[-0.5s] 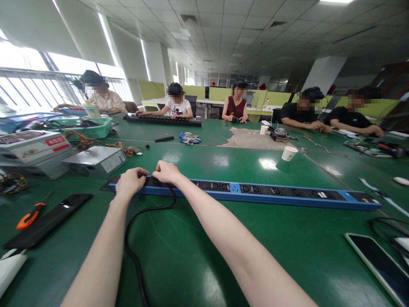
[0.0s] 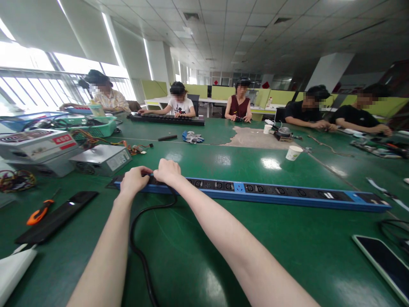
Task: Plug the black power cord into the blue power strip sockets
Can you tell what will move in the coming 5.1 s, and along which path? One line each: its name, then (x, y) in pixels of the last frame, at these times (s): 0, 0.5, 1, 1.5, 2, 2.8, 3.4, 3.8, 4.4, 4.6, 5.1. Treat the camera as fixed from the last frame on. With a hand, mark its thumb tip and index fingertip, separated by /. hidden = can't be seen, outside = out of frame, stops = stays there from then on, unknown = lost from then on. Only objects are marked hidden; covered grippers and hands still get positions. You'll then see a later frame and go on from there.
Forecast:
black power cord: (135, 218) (135, 218) (126, 223) (132, 227) (134, 230) (141, 218) (138, 219) (137, 217) (177, 220) (183, 221) (192, 224)
left hand: (148, 178)/(151, 173) (149, 176)/(150, 173) (160, 196)/(157, 198) (153, 200)/(147, 203) (147, 176)/(151, 172) (148, 177)/(154, 173) (162, 172)/(166, 169) (160, 166)/(165, 162) (157, 163)/(159, 163) (158, 170)/(159, 168) (157, 176)/(158, 173)
right hand: (157, 172)/(161, 168) (153, 173)/(159, 168) (156, 171)/(159, 168) (150, 176)/(156, 172) (151, 177)/(154, 172) (176, 171)/(180, 172) (165, 168)/(169, 167) (163, 167)/(165, 163) (172, 151)/(167, 151) (171, 168)/(169, 169) (162, 177)/(167, 178)

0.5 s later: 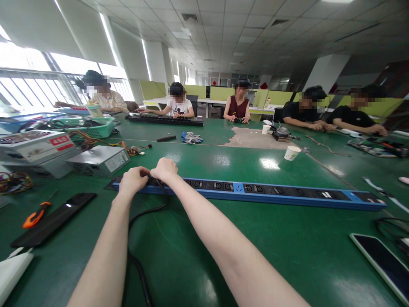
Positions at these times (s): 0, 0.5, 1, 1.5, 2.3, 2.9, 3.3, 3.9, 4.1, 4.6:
black power cord: (134, 219) (126, 225) (131, 229) (133, 232) (141, 220) (138, 220) (137, 219) (177, 221) (183, 222) (192, 225)
left hand: (148, 178)/(149, 174) (160, 197)/(157, 199) (153, 201)/(147, 204) (146, 177)/(150, 173) (147, 179)/(153, 174) (161, 173)/(165, 169) (159, 166)/(165, 163) (156, 164)/(158, 164) (158, 171)/(158, 169) (156, 177)/(158, 174)
right hand: (153, 174)/(158, 169) (155, 172)/(158, 169) (150, 177)/(156, 173) (151, 178)/(154, 173) (175, 172)/(179, 172) (165, 169)/(169, 168) (163, 168)/(164, 164) (171, 152)/(166, 152) (170, 169)/(169, 170) (162, 178)/(166, 179)

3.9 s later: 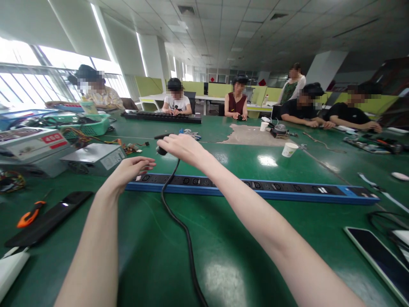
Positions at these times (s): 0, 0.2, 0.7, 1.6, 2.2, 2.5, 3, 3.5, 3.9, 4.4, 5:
black power cord: (175, 217) (181, 219) (190, 221) (201, 218) (201, 219) (211, 247) (202, 219) (203, 218) (202, 218) (192, 214) (195, 220)
left hand: (153, 161)/(156, 161) (155, 168)/(155, 167) (153, 174)/(155, 172) (154, 177)/(158, 172) (156, 175)/(159, 171) (156, 173)/(158, 171) (159, 170)/(156, 172) (153, 173)/(157, 170) (153, 172)/(157, 170) unknown
right hand: (168, 149)/(163, 149) (167, 166)/(166, 167) (159, 175)/(164, 176) (158, 178)/(162, 182) (164, 168)/(178, 164) (163, 168)/(173, 160) (162, 174)/(164, 167) (163, 176)/(165, 168) (165, 170)/(165, 166) (170, 155)/(169, 152) (174, 167)/(173, 165)

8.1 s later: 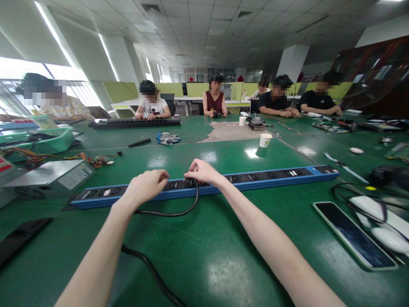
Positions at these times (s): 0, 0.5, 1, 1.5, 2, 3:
black power cord: (150, 213) (131, 219) (130, 219) (162, 222) (171, 221) (183, 218)
right hand: (186, 175)/(191, 172) (178, 181)/(179, 177) (176, 180)/(180, 178) (210, 159)/(214, 158) (219, 176)/(220, 175) (228, 157)/(230, 156)

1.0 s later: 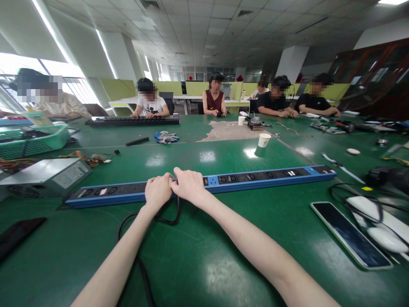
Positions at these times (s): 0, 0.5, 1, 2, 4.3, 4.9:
black power cord: (127, 219) (159, 222) (168, 220) (181, 218) (240, 212) (220, 210)
right hand: (174, 179)/(178, 178) (209, 158)/(213, 157) (217, 175)/(219, 174) (227, 156)/(229, 156) (278, 161)/(275, 163) (274, 167)/(277, 169)

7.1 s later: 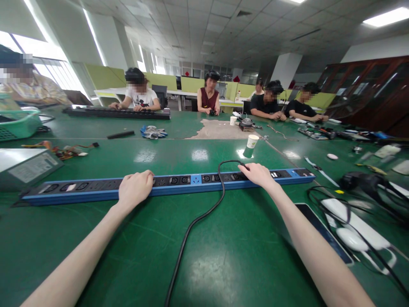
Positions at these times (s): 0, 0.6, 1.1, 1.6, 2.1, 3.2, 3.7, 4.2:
black power cord: (201, 217) (209, 209) (210, 216) (220, 212) (220, 212) (256, 215) (257, 215) (263, 213)
right hand: (241, 167)/(247, 173) (255, 153)/(258, 156) (273, 164)/(273, 168) (267, 175)/(267, 172) (266, 175)/(267, 172) (293, 171)/(293, 169) (290, 172)/(290, 169) (301, 161)/(304, 159)

